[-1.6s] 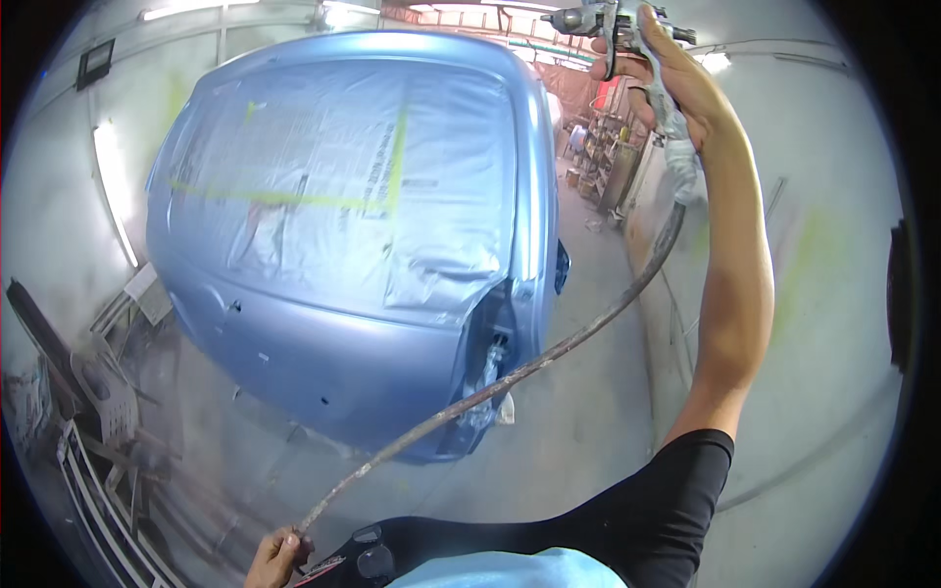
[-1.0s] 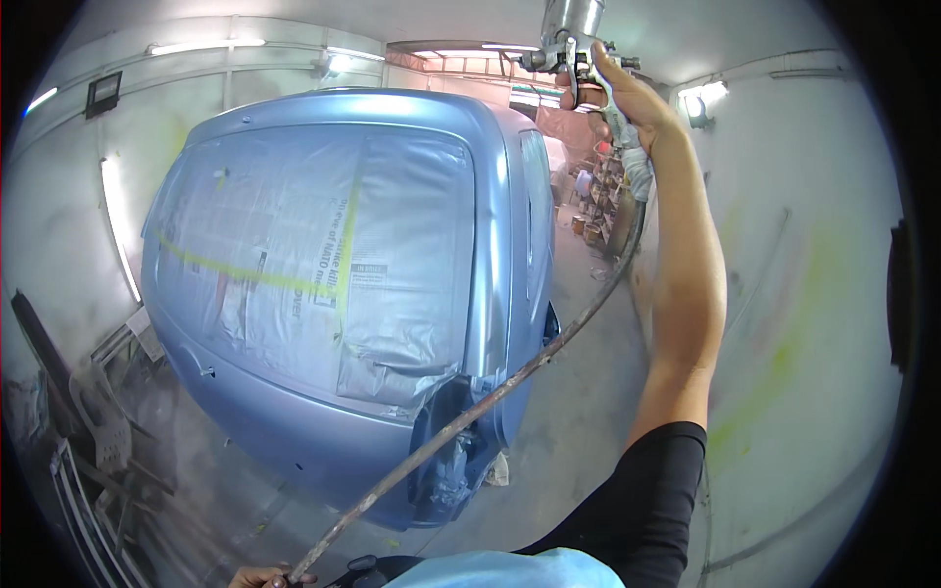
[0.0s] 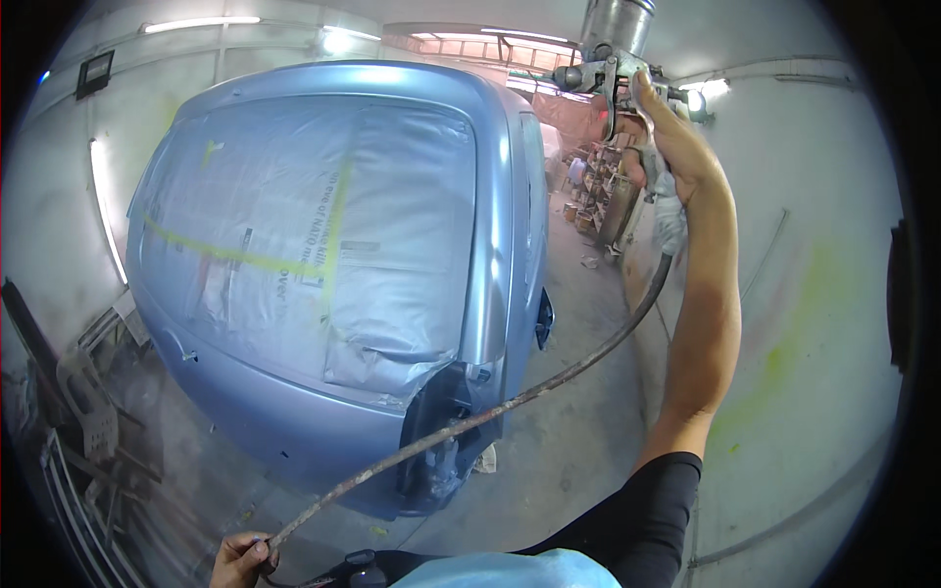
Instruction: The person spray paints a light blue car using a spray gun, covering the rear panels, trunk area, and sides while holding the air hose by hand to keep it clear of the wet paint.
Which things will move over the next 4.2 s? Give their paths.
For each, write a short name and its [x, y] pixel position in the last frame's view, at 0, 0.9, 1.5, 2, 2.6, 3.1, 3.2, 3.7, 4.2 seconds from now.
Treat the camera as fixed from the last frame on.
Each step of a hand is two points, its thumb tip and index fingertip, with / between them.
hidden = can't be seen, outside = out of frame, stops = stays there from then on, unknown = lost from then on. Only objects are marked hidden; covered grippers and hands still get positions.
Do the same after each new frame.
silver spray gun with paint cup: [617, 73] outside outside outside [254, 15] [200, 54] [198, 57] [265, 10] outside
paint-stained air hose: [493, 412] [256, 322] [297, 301] [287, 316] [214, 244] [189, 224] [187, 226] [234, 269] [276, 358]
left hand: [261, 546]/[273, 541] [105, 463]/[122, 472] [128, 429]/[141, 433] [134, 415]/[151, 425] [112, 379]/[125, 389] [101, 367]/[115, 380] [101, 366]/[115, 380] [111, 376]/[130, 393] [132, 405]/[159, 425]
right hand: [642, 69]/[602, 106] outside outside outside [243, 16]/[257, 27] [191, 51]/[201, 62] [190, 52]/[200, 63] [255, 7]/[273, 20] outside

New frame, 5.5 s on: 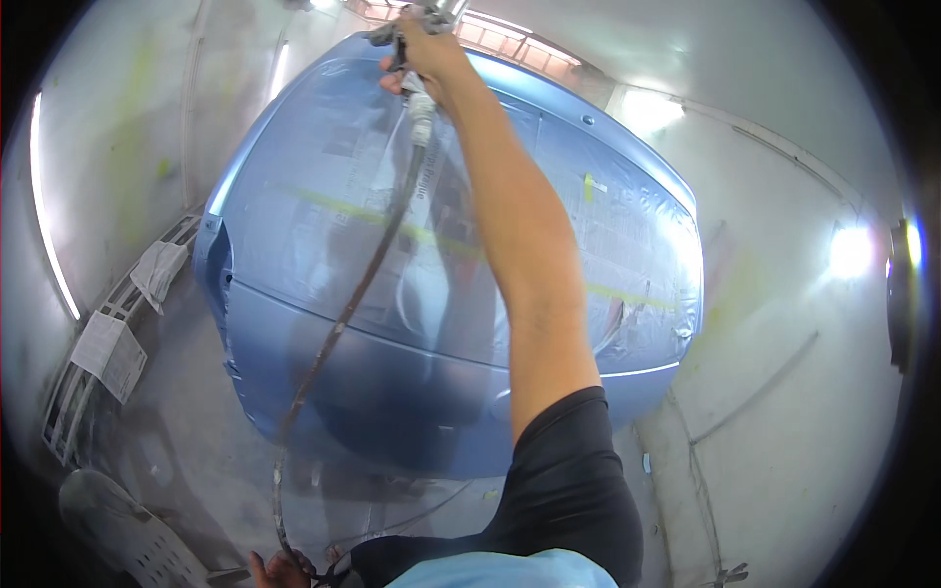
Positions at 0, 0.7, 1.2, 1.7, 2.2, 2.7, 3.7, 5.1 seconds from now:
silver spray gun with paint cup: [416, 24] [738, 218] [737, 259] [745, 240] [733, 272] [517, 33] outside [167, 191]
paint-stained air hose: [346, 316] [482, 362] [579, 388] [573, 387] [552, 445] [400, 395] [280, 297] [289, 478]
right hand: [411, 16]/[394, 41] [737, 212]/[722, 222] [736, 248]/[723, 259] [745, 236]/[729, 244] [726, 271]/[716, 278] [515, 43]/[499, 74] outside/[267, 13] [150, 213]/[171, 239]

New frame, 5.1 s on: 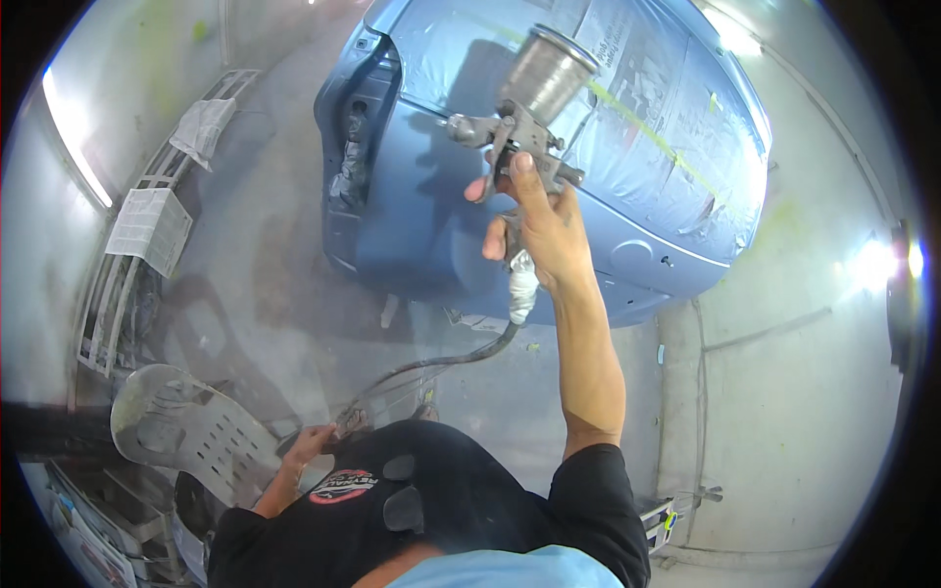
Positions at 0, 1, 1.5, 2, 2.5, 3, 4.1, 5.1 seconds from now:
silver spray gun with paint cup: [525, 123] [738, 297] [726, 314] [579, 251] [496, 246] [688, 322] [604, 329] [615, 337]
paint-stained air hose: [434, 362] [614, 389] [579, 394] [440, 373] [407, 358] [540, 390] [458, 373] [467, 377]
left hand: [332, 426]/[336, 440] [509, 412]/[498, 425] [474, 403]/[468, 418] [374, 422]/[376, 436] [350, 428]/[355, 444] [437, 413]/[429, 424] [388, 416]/[388, 426] [390, 428]/[390, 437]
right hand: [530, 152]/[497, 166] [735, 306]/[723, 309] [716, 321]/[707, 325] [549, 281]/[552, 278] [478, 287]/[478, 283] [677, 334]/[667, 333] [578, 344]/[580, 342] [600, 352]/[586, 349]

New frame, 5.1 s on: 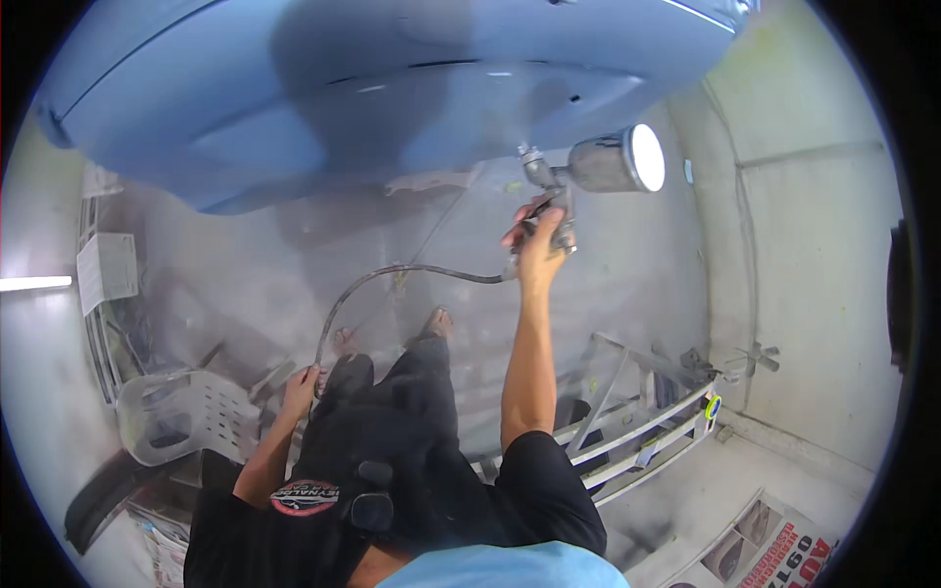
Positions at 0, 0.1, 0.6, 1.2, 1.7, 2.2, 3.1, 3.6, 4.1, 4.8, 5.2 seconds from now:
silver spray gun with paint cup: [573, 175] [638, 181] [718, 188] [476, 208] [219, 246] [468, 242] [410, 252] [589, 207] [685, 187] [432, 257] [236, 275]
paint-stained air hose: [397, 268] [444, 265] [533, 267] [364, 298] [253, 329] [329, 323] [297, 343] [452, 338] [505, 283] [317, 297] [241, 331]
left hand: [311, 368]/[320, 375] [345, 353]/[351, 362] [410, 338]/[414, 349] [305, 381]/[311, 385] [266, 406]/[280, 408] [357, 355]/[357, 343] [383, 339]/[393, 338] [379, 363]/[366, 363] [364, 350]/[366, 367] [252, 358]/[253, 369] [231, 385]/[239, 398]
right hand: [545, 210]/[524, 205] [627, 199]/[608, 196] [697, 189]/[686, 193] [437, 241]/[452, 236] [228, 289]/[235, 271] [443, 272]/[441, 260] [399, 292]/[385, 277] [582, 231]/[563, 229] [676, 192]/[659, 197] [396, 280]/[412, 271] [240, 301]/[250, 282]

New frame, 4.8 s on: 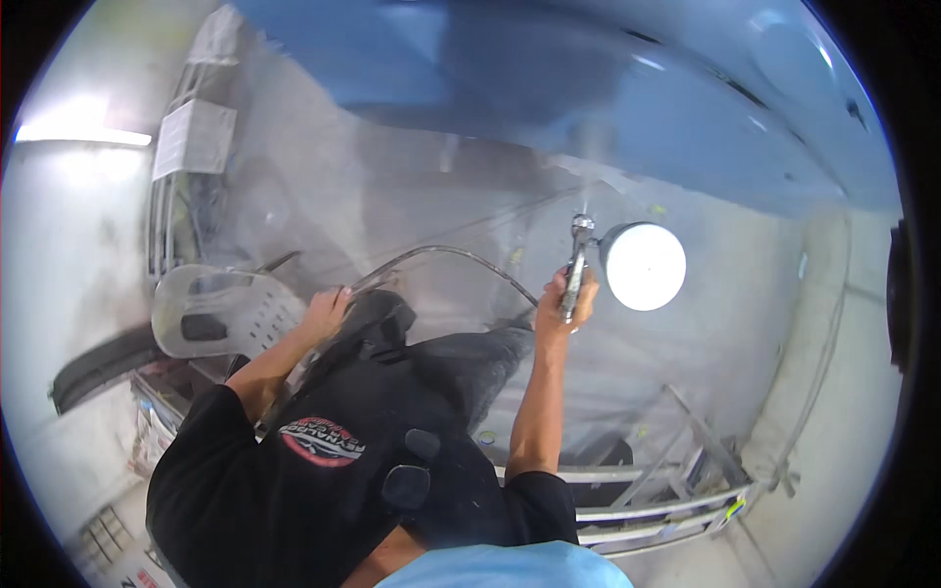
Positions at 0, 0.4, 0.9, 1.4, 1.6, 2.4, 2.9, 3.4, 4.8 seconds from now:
silver spray gun with paint cup: [603, 260] [360, 197] [623, 245] [769, 289] [772, 295] [453, 233] [370, 187] [689, 259] [832, 331]
paint-stained air hose: [441, 248] [338, 256] [462, 250] [606, 274] [613, 279] [386, 252] [355, 255] [525, 275] [664, 275]
left hand: [344, 292]/[339, 302] [307, 311]/[311, 327] [356, 295]/[348, 312] [484, 301]/[465, 317] [489, 307]/[470, 323] [325, 292]/[312, 304] [304, 299]/[297, 309] [410, 289]/[391, 299] [617, 289]/[601, 307]
right hand: [555, 270]/[575, 266] [356, 227]/[376, 210] [601, 272]/[589, 259] [760, 301]/[744, 289] [761, 293]/[747, 287] [444, 247]/[463, 240] [377, 220]/[395, 206] [668, 271]/[659, 272] [825, 343]/[814, 335]

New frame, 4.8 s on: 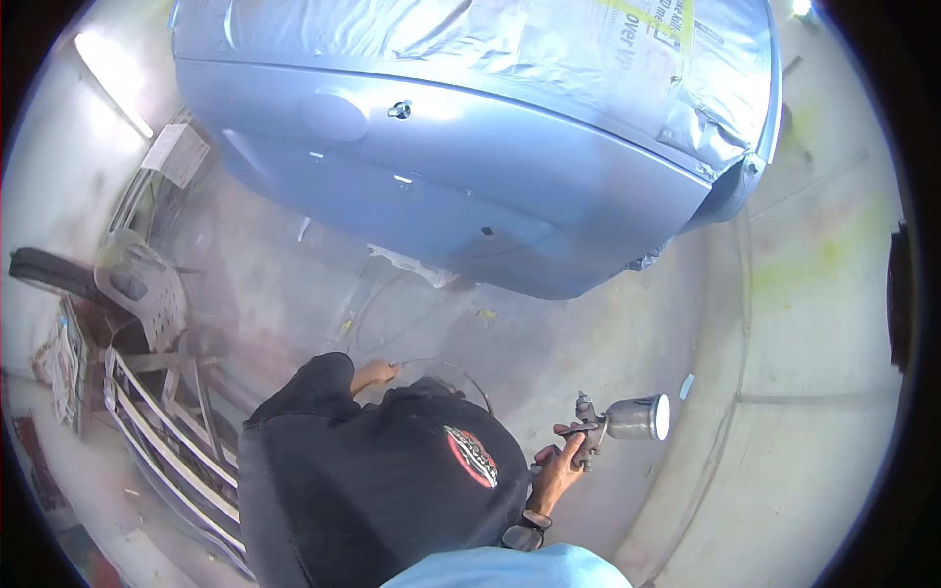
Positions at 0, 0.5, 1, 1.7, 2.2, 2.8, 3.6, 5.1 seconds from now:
silver spray gun with paint cup: [606, 423] [666, 415] [691, 421] [730, 364] [801, 281] [864, 186] hidden hidden
paint-stained air hose: [456, 367] [463, 393] [558, 417] [592, 380] [657, 348] [707, 256] [728, 193] [646, 67]
left hand: [399, 366]/[384, 378] [432, 402]/[418, 416] [514, 436]/[497, 447] [557, 404]/[539, 415] [608, 396]/[602, 409] [678, 375]/[684, 383] [701, 364]/[699, 362] [712, 278]/[704, 278]
right hand: [584, 434]/[576, 427] [656, 432]/[645, 424] [681, 443]/[670, 435] [731, 385]/[712, 381] [804, 301]/[785, 293] [866, 204]/[846, 193] unknown

